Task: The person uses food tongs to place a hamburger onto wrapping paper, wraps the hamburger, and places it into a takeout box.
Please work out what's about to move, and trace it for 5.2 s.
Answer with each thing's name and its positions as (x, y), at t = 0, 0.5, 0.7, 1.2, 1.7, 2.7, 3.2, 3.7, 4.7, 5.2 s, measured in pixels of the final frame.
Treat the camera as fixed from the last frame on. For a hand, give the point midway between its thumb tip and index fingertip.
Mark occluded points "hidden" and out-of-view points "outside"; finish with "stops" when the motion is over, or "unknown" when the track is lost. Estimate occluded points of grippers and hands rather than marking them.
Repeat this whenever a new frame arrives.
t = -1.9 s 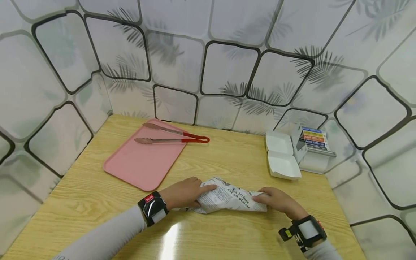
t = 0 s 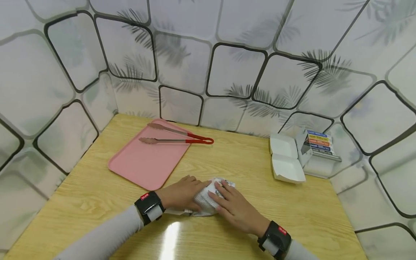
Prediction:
hamburger wrapped in printed paper: (208, 198) (209, 199) (207, 199) (203, 199) (200, 199) (200, 198) (206, 202) (212, 199) (221, 201) (220, 202)
left hand: (207, 194) (208, 194) (207, 195) (192, 188) (177, 195) (183, 193) (204, 188) (214, 199) (221, 201) (220, 198)

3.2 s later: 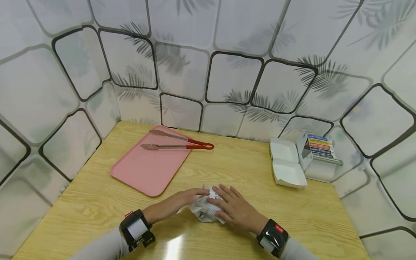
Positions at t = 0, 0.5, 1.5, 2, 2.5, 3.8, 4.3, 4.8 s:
hamburger wrapped in printed paper: (206, 206) (212, 204) (221, 205) (220, 206) (218, 204) (221, 204) (222, 204) hidden
left hand: (204, 192) (213, 203) (221, 205) (220, 202) (217, 200) stops
right hand: (211, 206) (215, 207) (219, 195) (220, 193) (221, 191) (225, 194) (229, 192) (298, 165)

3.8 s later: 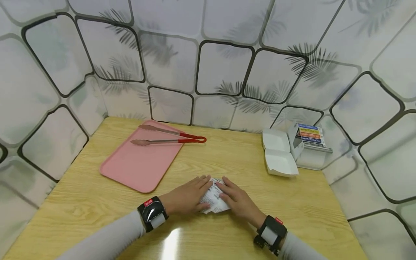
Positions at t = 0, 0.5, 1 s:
right hand: (219, 188) (222, 185) (289, 155)

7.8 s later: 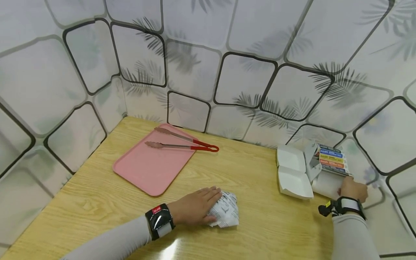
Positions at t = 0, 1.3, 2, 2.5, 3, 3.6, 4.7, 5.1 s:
right hand: (351, 184) (351, 181) (310, 154) (240, 188) (231, 191) (231, 193) (231, 201) (229, 203)

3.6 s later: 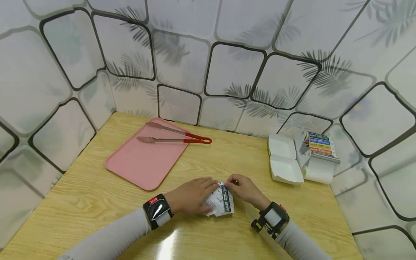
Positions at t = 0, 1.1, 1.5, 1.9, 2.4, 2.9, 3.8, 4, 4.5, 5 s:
right hand: (225, 184) (225, 191) (224, 194) (223, 197) (221, 198) (222, 196) (221, 190) (220, 191) (221, 190) (278, 171)

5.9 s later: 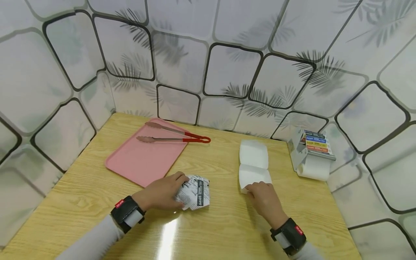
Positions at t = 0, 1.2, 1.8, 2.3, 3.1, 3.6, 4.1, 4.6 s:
hamburger wrapped in printed paper: (193, 192) (184, 194) (182, 194) (216, 194) (225, 203) stops
white clamshell takeout box: (254, 167) (224, 183) stops
dark sticker label: (200, 193) (192, 195) (192, 193) (229, 193) (237, 205) stops
left hand: (188, 193) (179, 192) (175, 194) (210, 195) (219, 201) (218, 200) (219, 201) (215, 199)
right hand: (246, 192) (198, 187) (192, 186) (228, 182) (238, 203) (229, 204) (231, 209) (236, 205)

